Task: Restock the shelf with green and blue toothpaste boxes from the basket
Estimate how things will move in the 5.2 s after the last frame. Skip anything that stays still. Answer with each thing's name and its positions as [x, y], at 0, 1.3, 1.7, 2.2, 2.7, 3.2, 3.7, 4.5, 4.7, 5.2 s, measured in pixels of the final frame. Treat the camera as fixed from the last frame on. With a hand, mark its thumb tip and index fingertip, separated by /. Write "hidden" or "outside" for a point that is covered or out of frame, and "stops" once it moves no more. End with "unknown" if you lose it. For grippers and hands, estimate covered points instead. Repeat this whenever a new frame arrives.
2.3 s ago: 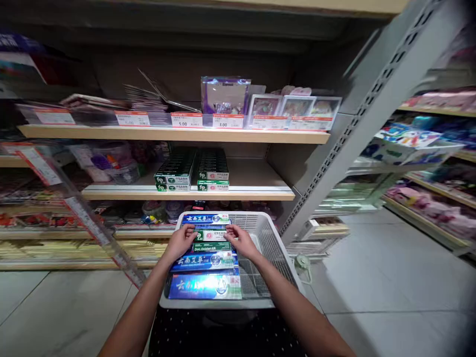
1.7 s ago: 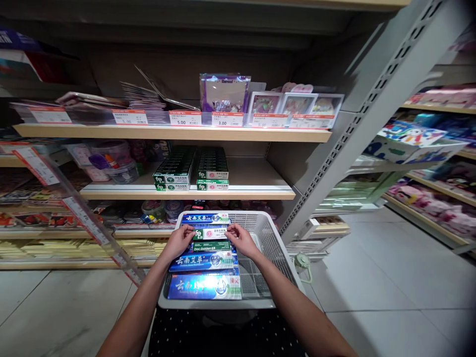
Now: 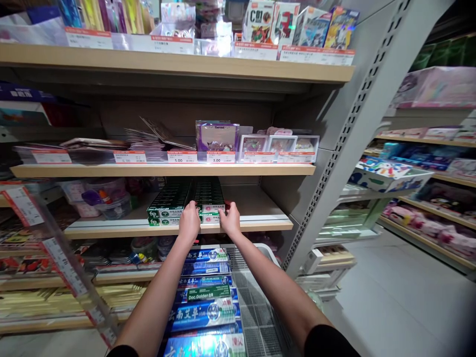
green and white toothpaste box: [204, 294] [204, 294] [204, 294] [209, 294] [208, 285] [208, 282] [207, 281] [210, 215] [209, 214] [211, 211]
left hand: [196, 209]/[198, 205] [191, 220]/[193, 208] [186, 253]/[192, 245] [193, 293]/[204, 289] [193, 283]/[195, 275] [193, 282]/[191, 275] [193, 281]/[192, 275] [193, 215]/[196, 210] [195, 212]/[199, 208] [196, 211]/[199, 207]
right hand: [220, 209]/[223, 204] [224, 217]/[228, 207] [226, 247]/[227, 238] [228, 297]/[221, 286] [224, 277]/[222, 276] [223, 284]/[223, 269] [223, 283]/[223, 269] [223, 215]/[227, 209] stops

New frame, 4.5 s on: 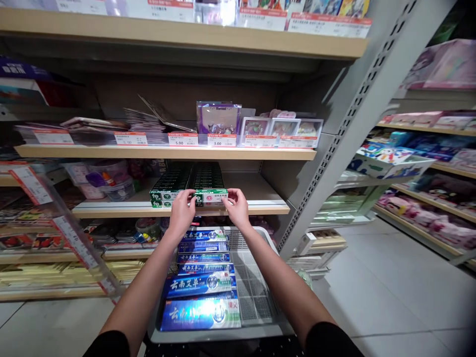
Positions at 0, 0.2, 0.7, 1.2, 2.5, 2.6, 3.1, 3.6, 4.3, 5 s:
blue toothpaste box: [204, 234] [204, 234] [204, 234] [204, 234] [210, 240] [210, 241] [210, 243] [230, 227] [259, 199] [254, 195]
left hand: [195, 197]/[197, 192] [196, 194]/[200, 191] [197, 194]/[200, 190] [195, 205]/[195, 193] [192, 245]/[186, 241] [192, 247]/[185, 240] [192, 251]/[190, 237] [211, 228]/[204, 222] [243, 202]/[243, 194] [238, 196]/[236, 191]
right hand: [223, 197]/[227, 192] [222, 195]/[225, 191] [222, 195]/[225, 190] [227, 202]/[232, 192] [231, 242]/[236, 240] [231, 243]/[236, 240] [230, 250]/[229, 237] [250, 225]/[253, 216] [275, 202]/[281, 192] [269, 196]/[274, 187]

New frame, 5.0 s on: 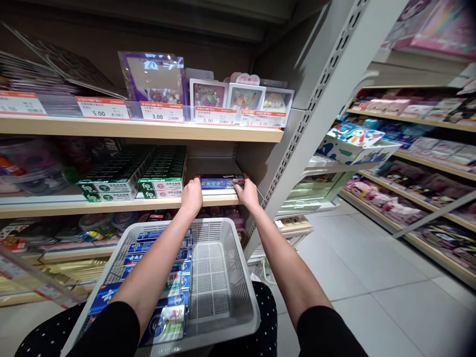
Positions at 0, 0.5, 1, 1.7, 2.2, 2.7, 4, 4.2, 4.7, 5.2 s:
blue toothpaste box: hidden hidden [161, 238] [160, 245] [163, 243] [163, 244] [218, 190] [220, 189] [219, 183] [219, 183]
left hand: [199, 185]/[199, 180] [201, 189]/[198, 172] [171, 221]/[179, 209] [146, 248]/[141, 241] [142, 246]/[139, 237] [141, 243]/[141, 232] [195, 197]/[195, 190] [197, 194]/[196, 186] [197, 186]/[195, 182] [201, 188]/[195, 179]
right hand: [236, 184]/[242, 174] [234, 184]/[249, 171] [224, 204]/[237, 188] [176, 255]/[182, 241] [185, 243]/[190, 238] [190, 236]/[194, 233] [239, 193]/[247, 184] [238, 191]/[247, 181] [235, 185]/[240, 178] [234, 186]/[243, 174]

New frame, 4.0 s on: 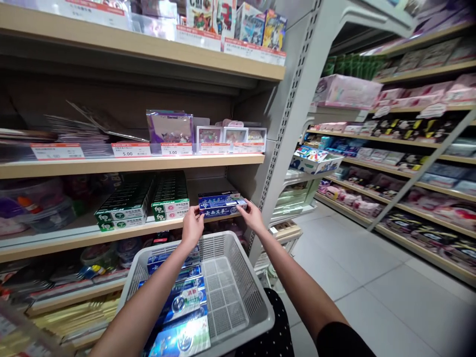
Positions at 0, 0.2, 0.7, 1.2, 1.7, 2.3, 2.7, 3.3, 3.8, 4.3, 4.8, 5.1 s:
blue toothpaste box: [177, 301] [177, 301] [177, 301] [177, 301] [177, 301] [173, 302] [170, 305] [175, 290] [178, 264] stops
blue toothpaste box: [178, 336] [178, 336] [178, 336] [178, 336] [178, 336] [178, 336] [178, 336] [178, 336] [178, 336] [171, 341] [179, 289] [180, 275]
left hand: [204, 213]/[203, 208] [204, 211]/[202, 204] [202, 204]/[199, 201] [206, 206]/[199, 198] [178, 247]/[183, 236] [141, 316]/[144, 304] [144, 323]/[146, 308] [140, 312]/[138, 295] [142, 284]/[144, 274] outside/[142, 339] [147, 319]/[148, 291] [152, 287]/[153, 272]
right hand: [238, 206]/[243, 197] [237, 205]/[242, 195] [234, 200]/[236, 194] [233, 201]/[238, 190] [225, 234]/[226, 223] [189, 314]/[188, 288] [191, 317]/[189, 288] [200, 289]/[203, 272] [208, 263]/[209, 264] outside/[198, 323] [207, 304]/[206, 285] [207, 273]/[207, 260]

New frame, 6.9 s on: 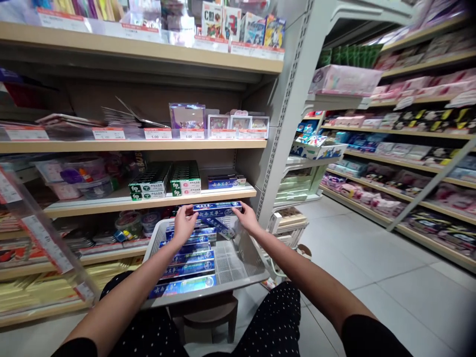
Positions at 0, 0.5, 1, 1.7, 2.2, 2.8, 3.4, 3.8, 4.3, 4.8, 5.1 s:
blue toothpaste box: [191, 230] [191, 230] [191, 230] [191, 230] [191, 232] [192, 233] [194, 232] [196, 232] [200, 228] [232, 186] [231, 186]
blue toothpaste box: [216, 209] [228, 186] [227, 186] [228, 184] [228, 182] [228, 182] [228, 182] [228, 182] [228, 182] [228, 182] hidden
left hand: [197, 212]/[194, 207] [213, 188]/[211, 182] [212, 184]/[210, 181] [207, 196]/[210, 187] [165, 231]/[166, 224] [176, 239]/[170, 228] [176, 233]/[174, 228] [176, 232]/[175, 227] [182, 227]/[181, 222] [216, 188]/[213, 182] [214, 187]/[212, 182]
right hand: [233, 208]/[233, 201] [243, 187]/[247, 179] [242, 183]/[244, 177] [242, 189]/[249, 178] [216, 225]/[218, 221] [210, 241]/[208, 235] [214, 230]/[217, 225] [215, 229]/[218, 228] [216, 226]/[218, 223] [242, 188]/[250, 180] [241, 187]/[247, 179]

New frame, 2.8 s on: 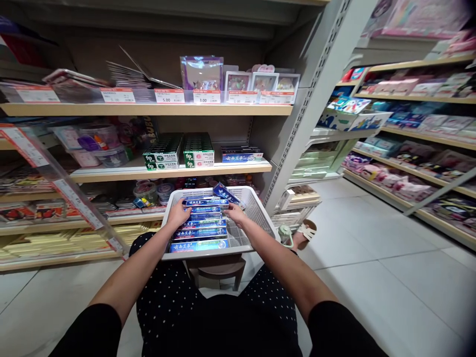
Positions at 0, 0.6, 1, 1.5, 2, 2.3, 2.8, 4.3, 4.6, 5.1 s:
blue toothpaste box: [206, 203] [207, 202] [209, 203] [213, 199] [247, 160] [246, 159] stops
left hand: [191, 208]/[185, 198] [191, 202]/[189, 198] [191, 201]/[190, 197] [196, 197]/[195, 193] [230, 161]/[228, 154] [229, 160]/[226, 154] [227, 157]/[226, 153] [182, 219]/[189, 212] [186, 215]/[190, 209] [192, 211]/[190, 206]
right hand: [222, 211]/[221, 206] [227, 201]/[230, 197] [228, 200]/[231, 200] [229, 197]/[231, 196] [258, 162]/[268, 154] [257, 161]/[264, 152] [255, 158]/[263, 151] [216, 217]/[212, 204] [218, 214]/[220, 207] [223, 208]/[229, 207]

